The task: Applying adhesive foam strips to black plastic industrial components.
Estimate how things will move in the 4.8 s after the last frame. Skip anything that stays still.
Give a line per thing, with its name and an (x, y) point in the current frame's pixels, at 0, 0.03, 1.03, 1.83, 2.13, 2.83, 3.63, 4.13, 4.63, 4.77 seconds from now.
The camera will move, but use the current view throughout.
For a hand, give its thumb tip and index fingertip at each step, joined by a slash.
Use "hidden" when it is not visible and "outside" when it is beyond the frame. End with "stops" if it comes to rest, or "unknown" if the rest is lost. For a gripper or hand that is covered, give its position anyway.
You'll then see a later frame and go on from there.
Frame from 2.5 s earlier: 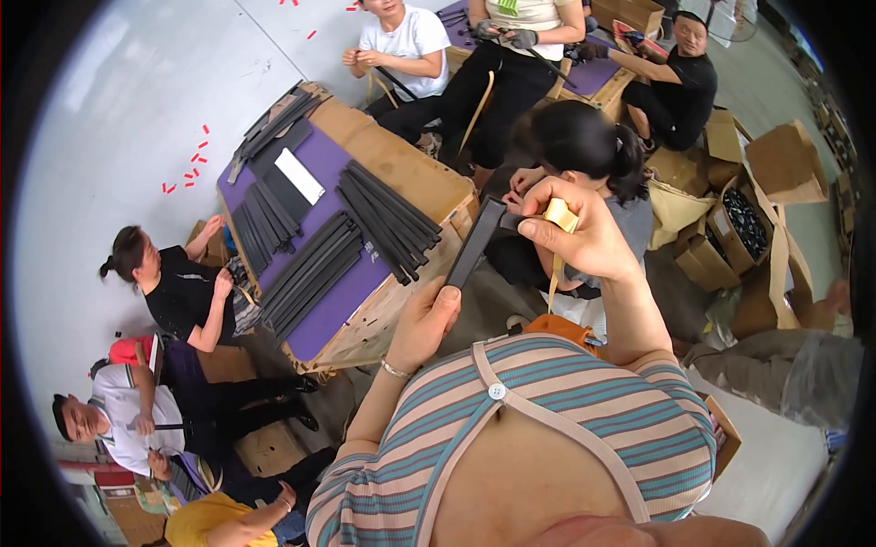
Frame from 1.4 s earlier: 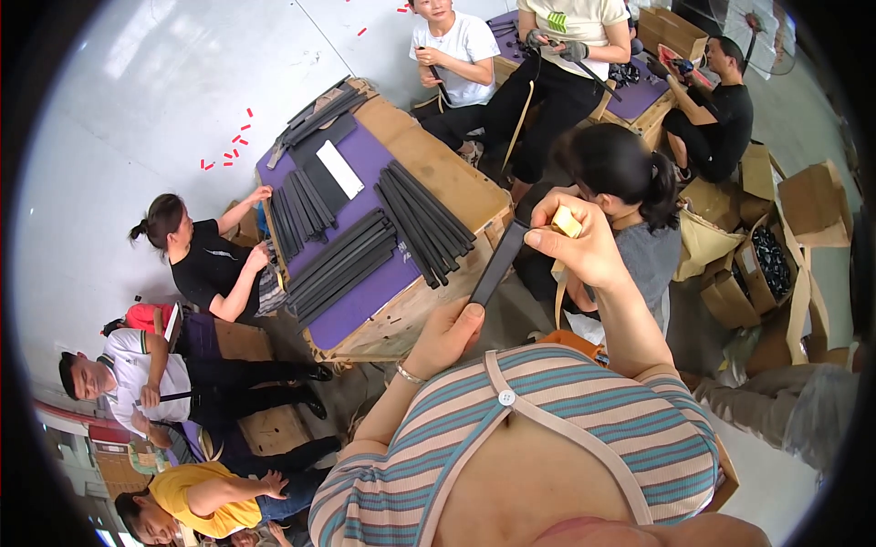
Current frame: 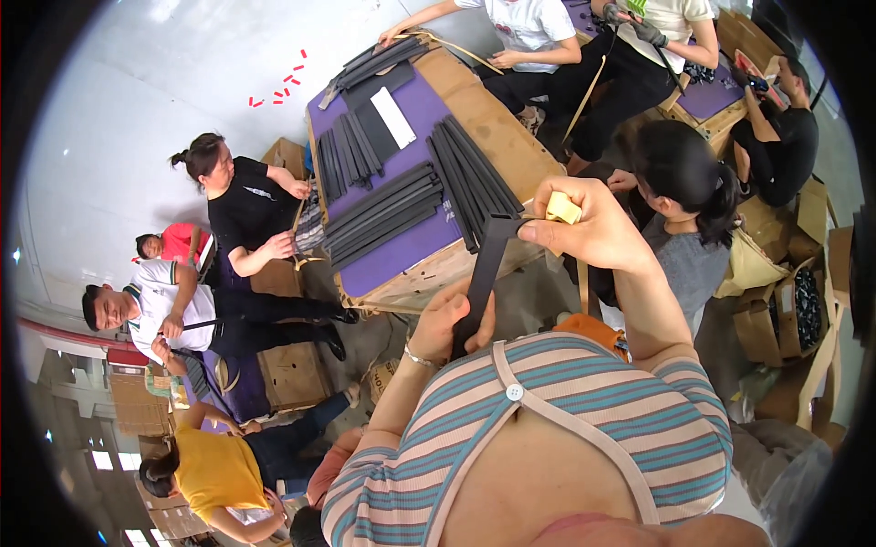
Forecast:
long black plastic bar: (479, 290) (478, 289) (461, 300) (456, 302) (462, 305) (468, 318) (471, 305) (486, 316) (451, 273) (469, 267)
black foam tape with yellow backing paper: (558, 211) (559, 208) (545, 218) (539, 227) (542, 229) (543, 252) (529, 250) (470, 211) (473, 185) (474, 181)
left hand: (463, 296)/(494, 310) (463, 293)/(494, 308) (455, 297)/(483, 313) (459, 296)/(481, 296) (456, 293)/(483, 304) (461, 301)/(487, 315) (469, 290)/(475, 328) (483, 308)/(480, 334) (462, 260)/(460, 287) (487, 259)/(482, 285)
right hand: (526, 234)/(542, 227) (525, 232)/(542, 225) (521, 245)/(535, 225) (510, 259)/(533, 236) (504, 257)/(523, 246) (517, 287)/(534, 264) (498, 268)/(496, 257) (458, 225)/(462, 225) (455, 159)/(457, 158) (459, 158)/(461, 161)

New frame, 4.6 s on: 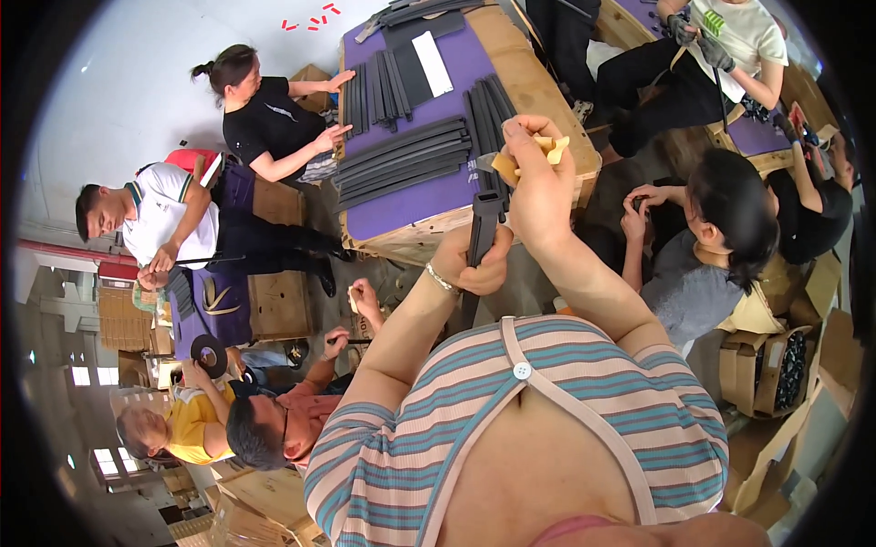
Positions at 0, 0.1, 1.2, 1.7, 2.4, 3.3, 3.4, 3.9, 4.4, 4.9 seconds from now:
long black plastic bar: (479, 250) (498, 247) (458, 122) (477, 149) stops
long black plastic bar: hidden hidden hidden (430, 173) (412, 189) (578, 286) (579, 289) (551, 291) (542, 281) (472, 284)
black foam tape with yellow backing paper: (520, 159) (520, 153) (615, 251) (633, 276) (680, 188) (693, 330) (695, 329) (673, 310) (657, 284) (586, 249)
left hand: (488, 233)/(478, 261) (514, 238)/(502, 264) (419, 66)/(441, 77) (445, 170)/(441, 163) (432, 191)/(432, 181) (606, 291)/(610, 261) (608, 295)/(609, 264) (574, 299)/(573, 277) (565, 290)/(566, 267) (493, 270)/(502, 267)
right hand: (507, 125)/(509, 125) (510, 125)/(511, 128) (602, 250)/(603, 241) (618, 271)/(626, 262) (641, 172)/(714, 152) (666, 323)/(683, 311) (664, 321)/(681, 305) (632, 300)/(646, 293) (619, 271)/(633, 267) (545, 256)/(563, 237)

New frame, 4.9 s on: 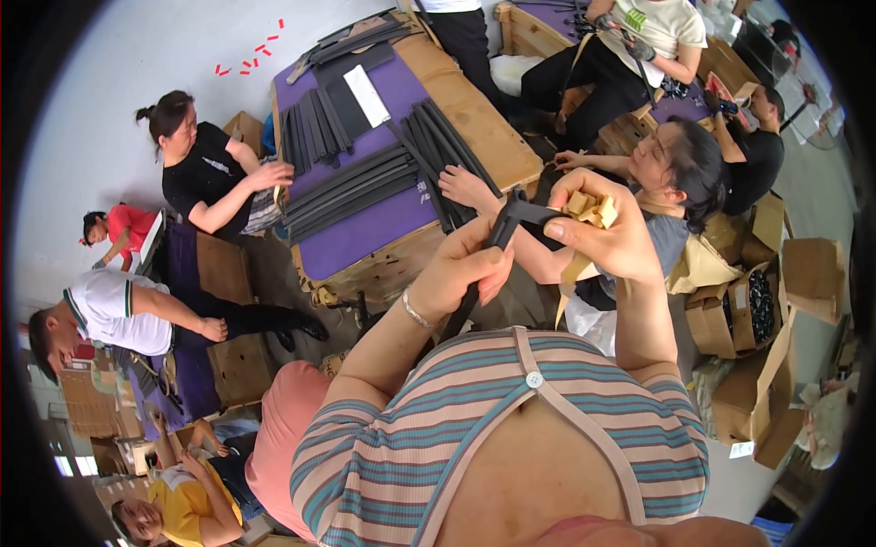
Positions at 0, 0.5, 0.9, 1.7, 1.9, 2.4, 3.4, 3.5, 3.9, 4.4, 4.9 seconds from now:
long black plastic bar: (482, 271) (398, 272) (437, 324) (436, 465) (438, 460) (440, 452) (414, 361) (413, 355) (421, 337) (438, 318) (473, 317)
black foam tape with yellow backing paper: (582, 212) (492, 215) (524, 226) (456, 366) (460, 365) (490, 350) (445, 273) (442, 269) (450, 263) (472, 237) (516, 231)
left hand: (502, 250)/(503, 250) (388, 264)/(419, 265) (435, 315)/(467, 310) (448, 452)/(439, 443) (443, 450)/(442, 436) (415, 430)/(450, 402) (389, 335)/(426, 333) (388, 330)/(425, 330) (401, 309)/(433, 312) (422, 292)/(449, 296) (453, 268)/(473, 275)
right hand: (549, 225)/(558, 207) (454, 236)/(463, 221) (496, 258)/(501, 232) (460, 402)/(454, 370) (462, 400)/(458, 374) (474, 380)/(473, 360) (438, 309)/(436, 296) (435, 305)/(434, 293) (443, 290)/(444, 274) (462, 267)/(467, 253) (507, 272)/(512, 249)

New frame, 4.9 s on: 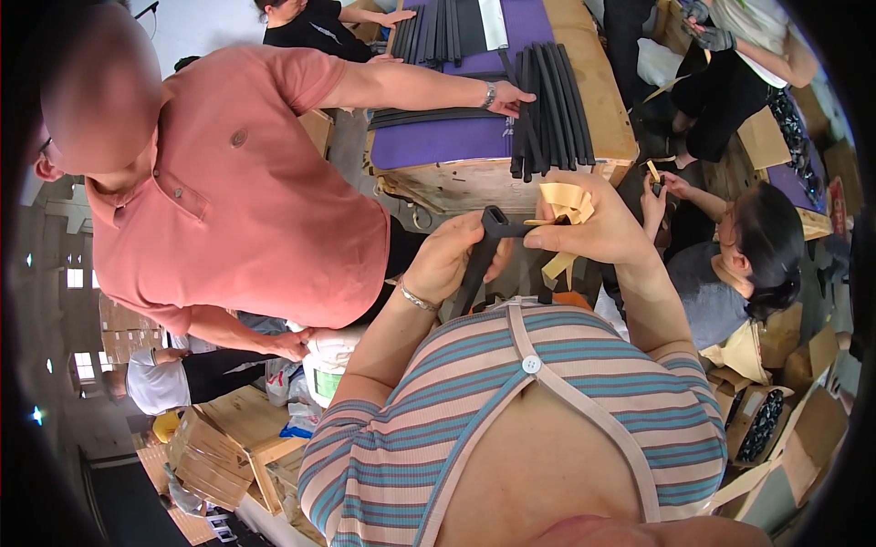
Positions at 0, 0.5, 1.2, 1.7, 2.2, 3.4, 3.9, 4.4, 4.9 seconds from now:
long black plastic bar: (474, 273) (474, 274) (472, 287) (505, 297) (412, 252) (387, 198) (428, 226) (369, 170) (359, 173)
black foam tape with yellow backing paper: (563, 206) (556, 208) (545, 231) (542, 176) (510, 218) (481, 204) (489, 159) (426, 145) (402, 134)
left hand: (475, 213)/(499, 230) (481, 241)/(501, 240) (488, 253)/(496, 250) (518, 292)/(522, 303) (437, 129)/(432, 171) (403, 184)/(397, 170) (436, 226)/(431, 238) (361, 176)/(361, 185) (344, 181)/(351, 191)
right hand: (530, 245)/(549, 223) (528, 241)/(531, 227) (515, 251)/(520, 244) (534, 185)/(538, 187) (493, 230)/(504, 237) (483, 206)/(487, 195) (471, 163)/(479, 163) (393, 148)/(415, 154) (373, 151)/(394, 141)

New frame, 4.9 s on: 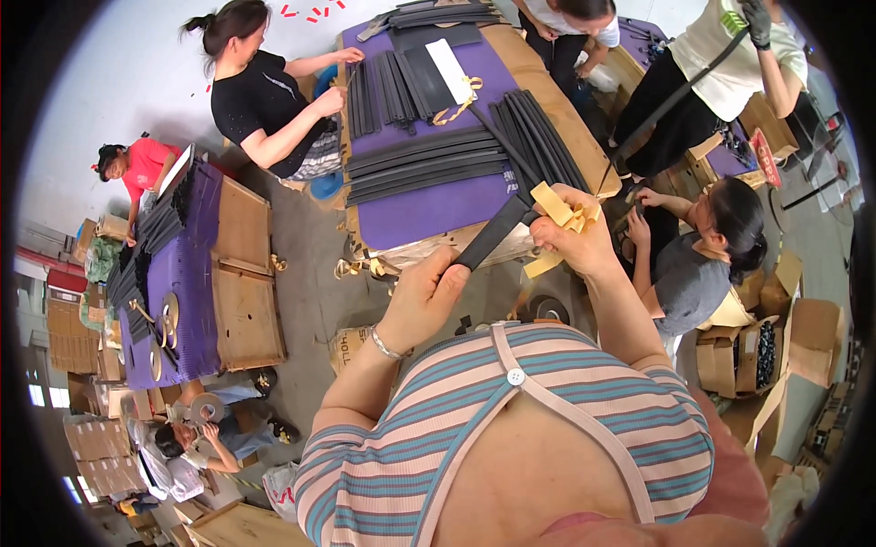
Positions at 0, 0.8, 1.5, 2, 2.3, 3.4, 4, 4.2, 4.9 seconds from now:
long black plastic bar: (472, 256) (469, 258) (431, 289) (424, 291) (424, 285) (476, 271) (492, 269) stops
black foam tape with yellow backing paper: (560, 211) (558, 220) (550, 240) (536, 241) (541, 229) (595, 225) (611, 234) (615, 228) (618, 230)
left hand: (463, 268)/(457, 278) (462, 273)/(454, 284) (437, 293)/(449, 299) (418, 292)/(433, 320) (424, 294)/(438, 293) (491, 264)/(504, 291) (523, 268)/(527, 266) (533, 266)/(533, 266) (525, 255)/(536, 275)
right hand: (531, 230)/(538, 217) (524, 233)/(539, 225) (522, 252)/(537, 247) (506, 258)/(519, 252) (499, 258)/(514, 244) (554, 262)/(555, 230) (581, 262)/(582, 246) (580, 256)/(587, 240) (584, 256)/(588, 242)

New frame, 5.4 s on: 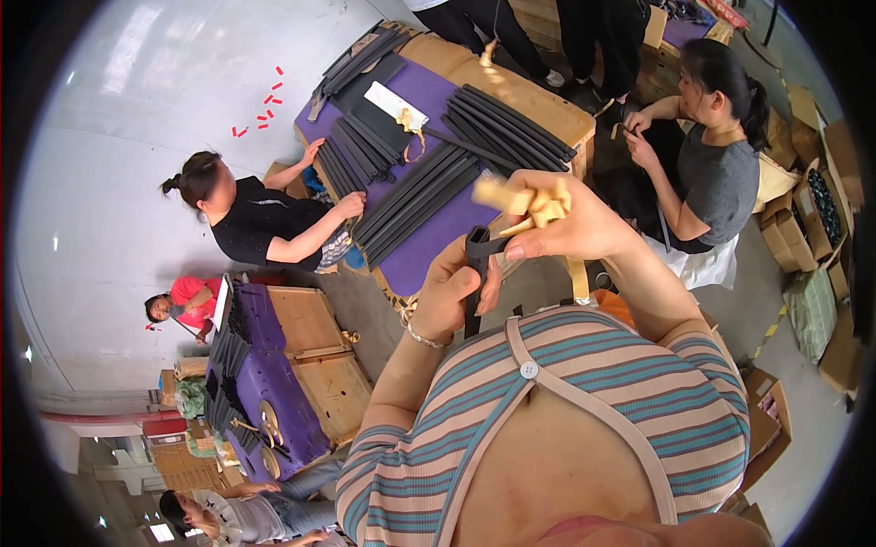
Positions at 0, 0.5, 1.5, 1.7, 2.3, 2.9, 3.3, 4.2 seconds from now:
long black plastic bar: (475, 284) (475, 280) (529, 268) (565, 295) (492, 207) (501, 170) (504, 168) hidden
black foam tape with yellow backing paper: (534, 205) (529, 201) (579, 186) (567, 193) (648, 256) (605, 232) (581, 209) (590, 151)
left hand: (465, 273)/(494, 264) (456, 258)/(493, 266) (529, 221)/(553, 265) (579, 269)/(580, 306) (563, 237)/(553, 233) (519, 188)/(531, 176) (466, 210)/(461, 201) (456, 190)/(454, 182)
right hand: (511, 250)/(504, 219) (497, 242)/(498, 217) (551, 172)/(561, 167) (560, 195)/(570, 184) (635, 260)/(637, 257) (590, 234)/(595, 227) (568, 216)/(571, 212) (571, 151)/(571, 157)

